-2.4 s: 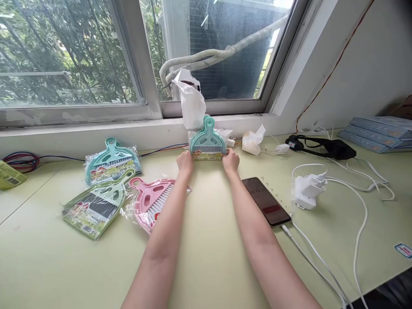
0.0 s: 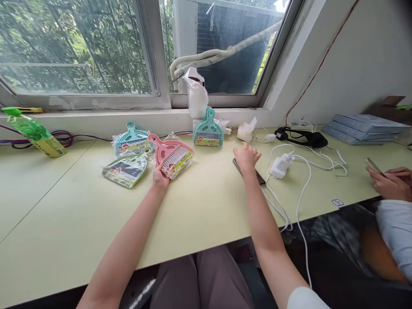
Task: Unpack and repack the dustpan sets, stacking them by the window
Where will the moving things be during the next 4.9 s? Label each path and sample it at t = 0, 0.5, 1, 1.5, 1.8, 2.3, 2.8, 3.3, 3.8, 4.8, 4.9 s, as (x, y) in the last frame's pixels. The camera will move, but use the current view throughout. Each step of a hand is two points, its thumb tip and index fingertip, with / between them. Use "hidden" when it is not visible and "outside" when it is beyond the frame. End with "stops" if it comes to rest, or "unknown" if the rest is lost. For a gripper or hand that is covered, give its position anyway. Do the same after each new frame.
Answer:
pink dustpan: (171, 156) (173, 157) (173, 156) (178, 156) (182, 155) (189, 160) (188, 161) (193, 173) (195, 161) (204, 153) (204, 153)
pink hand brush with white bristles: (169, 154) (172, 155) (171, 154) (177, 155) (181, 154) (188, 158) (186, 159) (190, 173) (192, 159) (202, 152) (202, 152)
clear plastic bag: (171, 155) (173, 156) (173, 155) (178, 155) (181, 153) (185, 159) (182, 160) (178, 178) (184, 165) (192, 154) (192, 154)
yellow-green paper label: (178, 164) (180, 164) (180, 164) (184, 168) (189, 165) (198, 165) (196, 167) (201, 171) (203, 160) (208, 158) (208, 158)
left hand: (165, 161)/(164, 154) (166, 161)/(166, 155) (166, 161)/(166, 155) (170, 159)/(169, 152) (171, 160)/(173, 153) (175, 158)/(183, 159) (160, 157)/(163, 155) (166, 161)/(165, 162) (177, 171)/(180, 169) (194, 172)/(192, 177) (193, 172)/(192, 176)
right hand: (234, 149)/(241, 147) (233, 164)/(249, 151) (233, 166)/(248, 154) (191, 169)/(189, 161) (187, 170)/(186, 177) (201, 158)/(203, 157) (199, 161)/(201, 158) (200, 163)/(200, 160) (206, 154)/(208, 154) (213, 154)/(215, 153) (213, 154)/(215, 153)

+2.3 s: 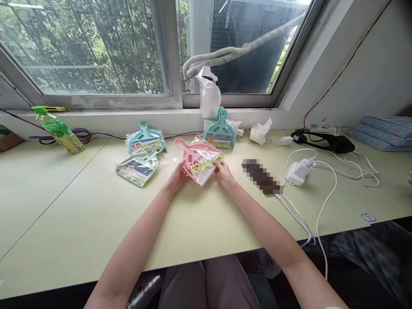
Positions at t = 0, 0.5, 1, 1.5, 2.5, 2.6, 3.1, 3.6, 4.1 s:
pink dustpan: (200, 160) (198, 162) (203, 175) (206, 162) (214, 155) (214, 155) (201, 166) (205, 163) (201, 166)
pink hand brush with white bristles: (198, 159) (196, 160) (199, 175) (202, 161) (212, 153) (212, 153) (198, 165) (203, 162) (198, 165)
clear plastic bag: (196, 160) (192, 161) (188, 179) (194, 166) (202, 154) (203, 154) (192, 161) (142, 153) (149, 157)
yellow-green paper label: (208, 166) (206, 169) (211, 173) (214, 161) (219, 160) (219, 160) (209, 169) (214, 165) (212, 172)
left hand: (185, 159)/(193, 159) (171, 157)/(174, 155) (177, 161)/(175, 162) (188, 172)/(190, 170) (204, 174)/(202, 179) (204, 173)/(202, 178) (177, 156)/(181, 158) (132, 160)/(109, 156) (183, 158)/(190, 160)
right hand: (212, 160)/(214, 159) (210, 162)/(212, 159) (211, 165)/(211, 161) (218, 155)/(220, 156) (225, 155)/(227, 155) (225, 156)/(227, 155) (213, 160)/(215, 158) (218, 158)/(219, 156) (214, 163)/(213, 159)

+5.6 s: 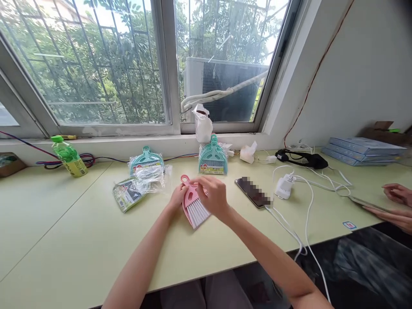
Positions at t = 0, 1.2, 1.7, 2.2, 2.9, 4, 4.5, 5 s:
pink dustpan: hidden (197, 203) (200, 201) (201, 201) (193, 198) (192, 210) (192, 210) (199, 205)
pink hand brush with white bristles: hidden (195, 200) (199, 199) (201, 198) (239, 191) (226, 198) (226, 200) (232, 193)
right hand: (199, 189)/(193, 191) (192, 192)/(196, 189) (196, 190)/(197, 194) (196, 190)/(200, 193) (233, 188)/(233, 191) (243, 165)/(242, 168) (221, 191)/(226, 191) (223, 188)/(226, 189)

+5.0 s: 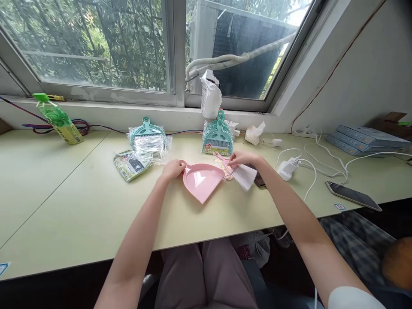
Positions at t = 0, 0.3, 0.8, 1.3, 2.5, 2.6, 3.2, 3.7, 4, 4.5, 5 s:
teal dustpan set in wrapper: (218, 138) (218, 138) (218, 138) (218, 138) (218, 138) (218, 138) (218, 138) (218, 138) (218, 138) (217, 141) (217, 150)
pink dustpan: (202, 180) (209, 188) (212, 189) (217, 183) (217, 180) (217, 180) (215, 180) (214, 180) (211, 179) (195, 162) (192, 162)
pink hand brush with white bristles: (237, 171) (219, 177) (212, 185) (217, 181) (217, 181) (217, 181) (215, 180) (212, 179) (210, 178) (194, 161) (192, 161)
left hand: (184, 168)/(183, 175) (199, 176)/(192, 185) (189, 170)/(189, 160) (194, 169)/(201, 167) (192, 170)/(201, 166) (194, 170)/(202, 166) (195, 168)/(201, 165) (194, 168)/(200, 166) (193, 160)/(192, 148) (191, 161)/(192, 156) (187, 159)/(190, 155)
right hand: (227, 166)/(230, 167) (212, 173)/(215, 171) (204, 179)/(209, 178) (209, 174)/(211, 173) (211, 174)/(210, 177) (211, 174)/(210, 177) (207, 174)/(205, 177) unknown

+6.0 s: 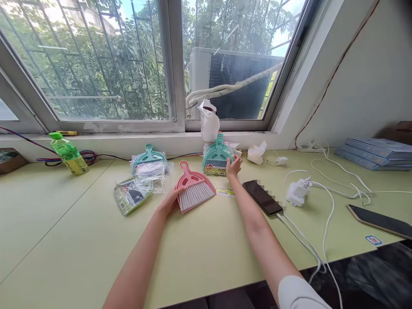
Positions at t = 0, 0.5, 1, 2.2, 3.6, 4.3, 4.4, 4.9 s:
pink dustpan: (194, 189) (194, 188) (193, 188) (192, 187) (192, 187) (193, 185) (192, 186) (198, 181)
pink hand brush with white bristles: (192, 188) (192, 188) (192, 187) (191, 185) (191, 185) (191, 184) (191, 185) (196, 180)
left hand: (188, 186)/(190, 181) (188, 186)/(190, 181) (187, 185)/(189, 180) (188, 185)/(189, 181) (188, 187)/(189, 183) (185, 185)/(187, 179) (185, 185)/(186, 178) (197, 190)/(194, 182)
right hand: (230, 158)/(234, 155) (226, 159)/(236, 154) (208, 164)/(206, 154) (219, 161)/(210, 157) (228, 186)/(221, 178) (226, 190)/(225, 184) (227, 195)/(227, 185) (231, 191)/(232, 190)

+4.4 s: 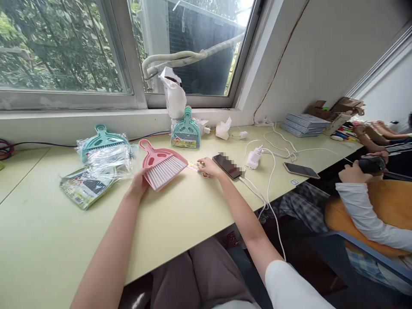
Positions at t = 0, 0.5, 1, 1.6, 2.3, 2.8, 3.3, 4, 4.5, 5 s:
pink dustpan: (163, 167) (168, 160) (174, 160) (166, 160) (169, 159) (172, 160) (175, 161) (174, 161) (181, 156) (179, 162)
pink hand brush with white bristles: (161, 166) (166, 159) (172, 159) (164, 160) (166, 159) (169, 160) (172, 160) (171, 160) (179, 156) (176, 161)
clear plastic bag: (111, 160) (111, 160) (111, 160) (111, 160) (111, 160) (111, 160) (111, 160) (111, 160) (111, 160) (121, 164)
yellow-green paper label: (199, 168) (200, 169) (185, 164) (176, 159) (177, 160) (180, 161) (183, 162) (183, 162) (190, 159) (187, 163)
left hand: (154, 166)/(155, 160) (168, 169)/(164, 162) (178, 168)/(171, 158) (173, 170)/(166, 161) (173, 169)/(169, 161) unknown
right hand: (198, 170)/(198, 162) (202, 166)/(202, 166) (188, 159)/(191, 160) (202, 151)/(202, 147) (195, 178)/(192, 164) (196, 182)/(191, 169) unknown

